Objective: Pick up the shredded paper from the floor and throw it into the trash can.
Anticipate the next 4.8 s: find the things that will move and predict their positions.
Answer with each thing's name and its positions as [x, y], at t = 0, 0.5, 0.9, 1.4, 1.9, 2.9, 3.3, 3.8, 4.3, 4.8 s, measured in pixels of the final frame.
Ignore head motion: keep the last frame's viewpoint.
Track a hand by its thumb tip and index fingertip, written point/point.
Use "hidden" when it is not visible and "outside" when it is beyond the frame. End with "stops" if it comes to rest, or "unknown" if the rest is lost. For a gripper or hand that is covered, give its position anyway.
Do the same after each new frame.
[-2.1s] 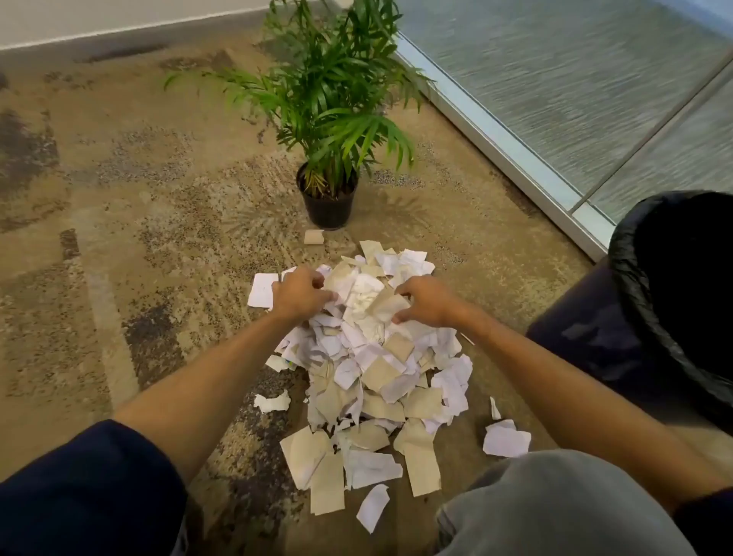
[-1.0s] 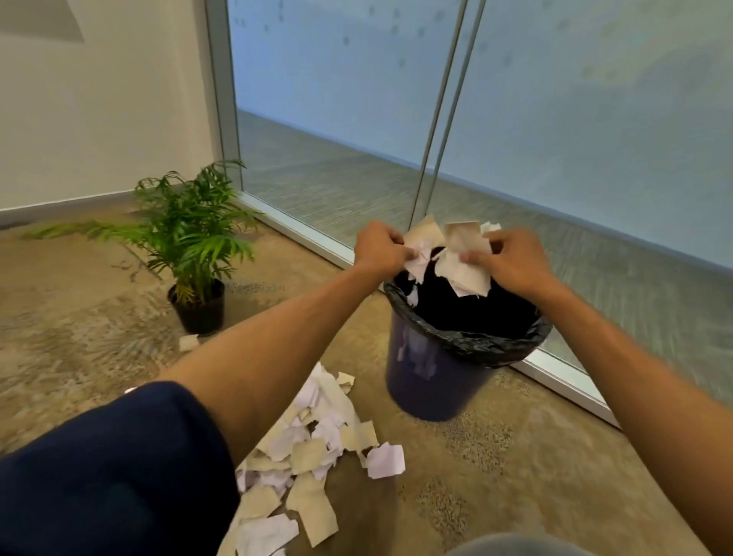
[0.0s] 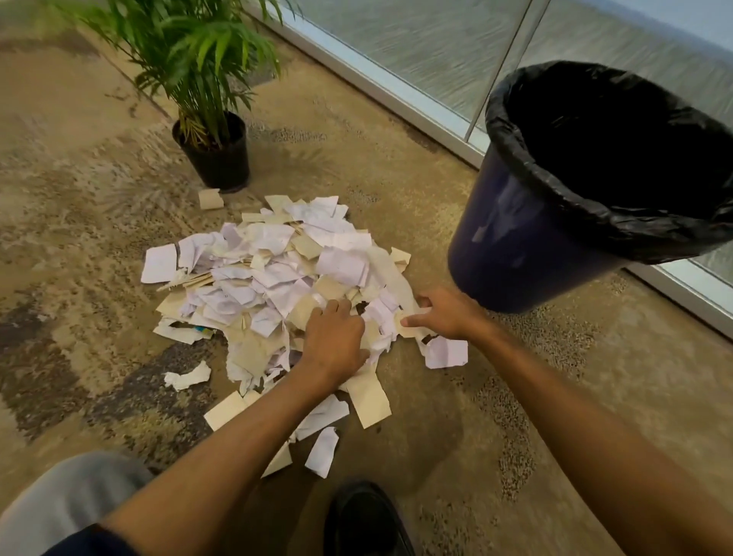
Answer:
bunch of torn paper scraps: hidden [348, 284] [328, 294] [351, 223] [663, 82] hidden hidden hidden hidden hidden
bunch of torn paper scraps: hidden hidden hidden hidden hidden [292, 288] [295, 308] [298, 307] [281, 288] [281, 286]
left hand: [368, 343]/[355, 322] [333, 299]/[320, 290] [303, 314]/[300, 314] [327, 226]/[312, 214] [633, 76]/[621, 52] [264, 297]/[248, 280] [271, 316]/[256, 328] [290, 308]/[275, 323] [264, 295]/[253, 303] [267, 301]/[253, 311]
right hand: [401, 323]/[420, 318] [371, 274]/[374, 268] [336, 285]/[345, 275] [390, 194]/[384, 172] outside [337, 287]/[338, 259] [326, 323]/[325, 278] [327, 311]/[331, 299] [331, 232]/[335, 226] [303, 261]/[318, 258]

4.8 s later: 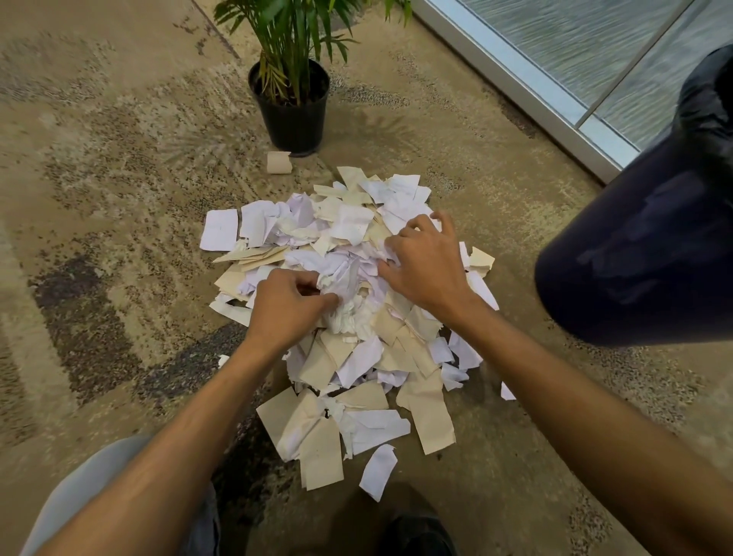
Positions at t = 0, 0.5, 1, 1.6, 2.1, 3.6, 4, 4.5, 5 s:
bunch of torn paper scraps: [355, 281] [395, 245] outside hidden hidden hidden hidden hidden hidden
bunch of torn paper scraps: hidden hidden hidden hidden hidden [292, 277] [337, 296] [579, 184] outside
left hand: [339, 297]/[325, 309] [359, 249]/[361, 256] outside outside/[721, 131] [334, 336]/[324, 332] [287, 279]/[282, 279] [301, 285]/[296, 285] [512, 178]/[490, 154] outside
right hand: [381, 254]/[395, 251] [464, 224]/[466, 234] outside outside [448, 306]/[441, 289] [368, 327]/[399, 302] [409, 304]/[415, 309] [660, 195]/[710, 141] outside

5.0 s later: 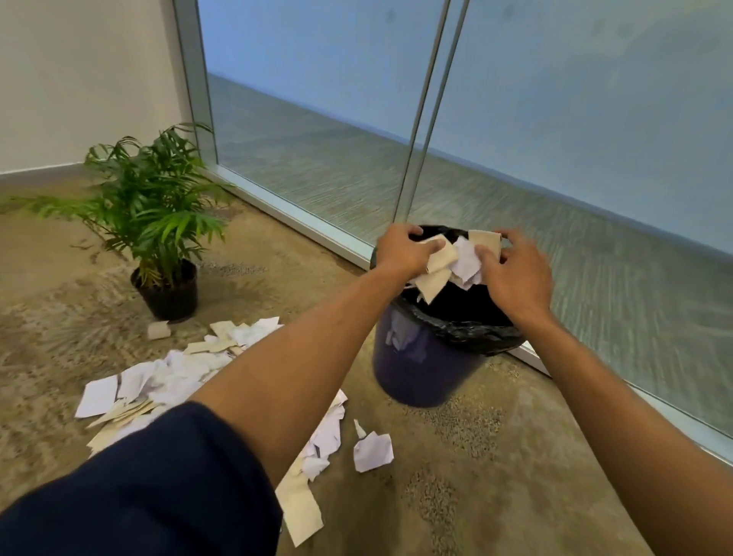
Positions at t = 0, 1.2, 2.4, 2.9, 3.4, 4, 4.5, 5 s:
bunch of torn paper scraps: hidden [233, 459] [226, 456] [224, 453] [326, 307] hidden hidden hidden
squarish white paper scrap: [372, 452] [372, 452] [372, 452] [372, 452] [372, 452] [372, 452] [372, 452] [359, 461]
left hand: [440, 240]/[423, 237] [219, 479]/[215, 478] [210, 477]/[188, 451] [191, 471]/[188, 451] [310, 314]/[300, 304] [406, 255]/[402, 247] [281, 473]/[275, 473] [311, 500]/[290, 480]
right hand: [481, 241]/[490, 233] [257, 465]/[258, 452] [241, 445]/[251, 413] [246, 439]/[253, 425] [351, 298]/[362, 262] [442, 258]/[456, 238] [347, 419]/[341, 405] [360, 470]/[357, 459]

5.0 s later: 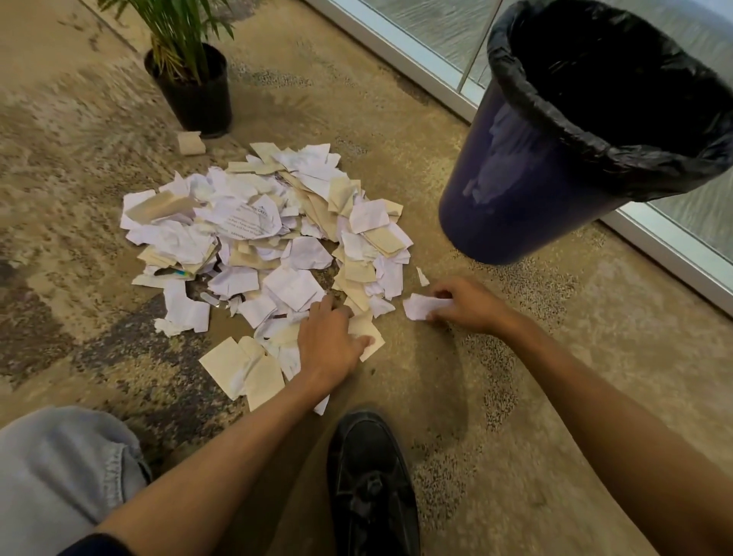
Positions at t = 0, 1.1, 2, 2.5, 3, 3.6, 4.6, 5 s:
bunch of torn paper scraps: hidden [328, 280] [399, 175] [702, 16] hidden hidden hidden hidden
bunch of torn paper scraps: hidden hidden hidden hidden hidden [316, 326] [271, 307] [277, 275]
left hand: [373, 334]/[350, 315] [315, 299]/[279, 259] [365, 170]/[353, 178] outside/[630, 21] [443, 130]/[438, 135] [309, 360]/[276, 316] [238, 306]/[236, 296] [243, 296]/[237, 294]
right hand: [425, 314]/[422, 304] [358, 276]/[367, 269] [454, 157]/[466, 189] outside/[722, 28] [526, 110]/[525, 95] [353, 322]/[348, 284] [288, 306]/[290, 300] [305, 259]/[305, 233]

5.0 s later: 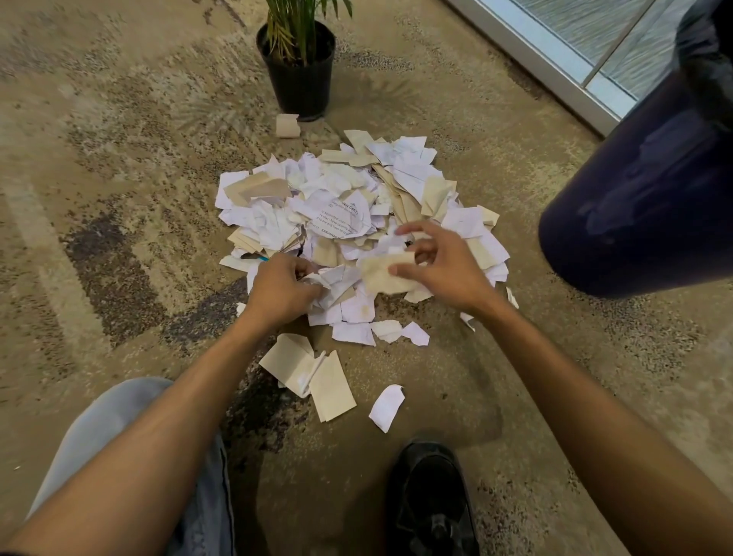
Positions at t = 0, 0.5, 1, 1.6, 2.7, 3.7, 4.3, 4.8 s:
bunch of torn paper scraps: [361, 279] [351, 276] [351, 277] [417, 246] hidden hidden hidden hidden
bunch of torn paper scraps: hidden hidden hidden hidden hidden hidden [339, 328] [355, 290]
left hand: [322, 293]/[318, 292] [335, 290]/[327, 280] [331, 292]/[325, 269] [382, 253]/[375, 242] outside [328, 391]/[340, 354] [326, 327]/[326, 321] [321, 283]/[316, 267]
right hand: [393, 266]/[397, 237] [373, 270]/[381, 246] [373, 270]/[382, 251] [457, 239]/[466, 238] outside [386, 400]/[380, 385] [361, 337]/[363, 334] [406, 271]/[402, 255]

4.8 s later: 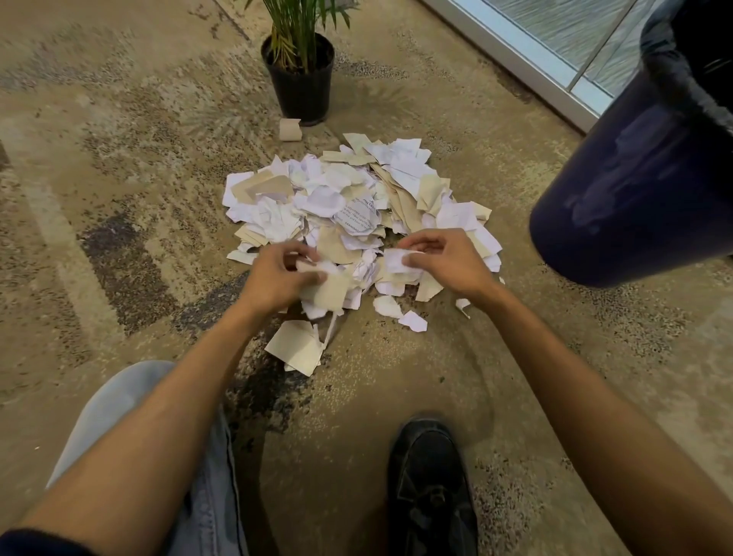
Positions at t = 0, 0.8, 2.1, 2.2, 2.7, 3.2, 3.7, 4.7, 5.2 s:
bunch of torn paper scraps: [355, 279] [362, 275] [341, 244] [346, 239] [353, 256] [348, 269] [371, 255] hidden hidden
left hand: [323, 272]/[318, 257] [353, 296]/[339, 276] [330, 246]/[327, 248] [328, 246]/[325, 245] [319, 257]/[300, 230] [313, 273]/[297, 252] [329, 249]/[319, 237] outside [427, 158]/[432, 160]
right hand: [403, 260]/[399, 245] [395, 266]/[402, 259] [376, 229]/[372, 216] [380, 222]/[378, 214] [395, 254]/[406, 255] [379, 272]/[406, 278] [422, 259]/[453, 267] outside [546, 140]/[534, 125]

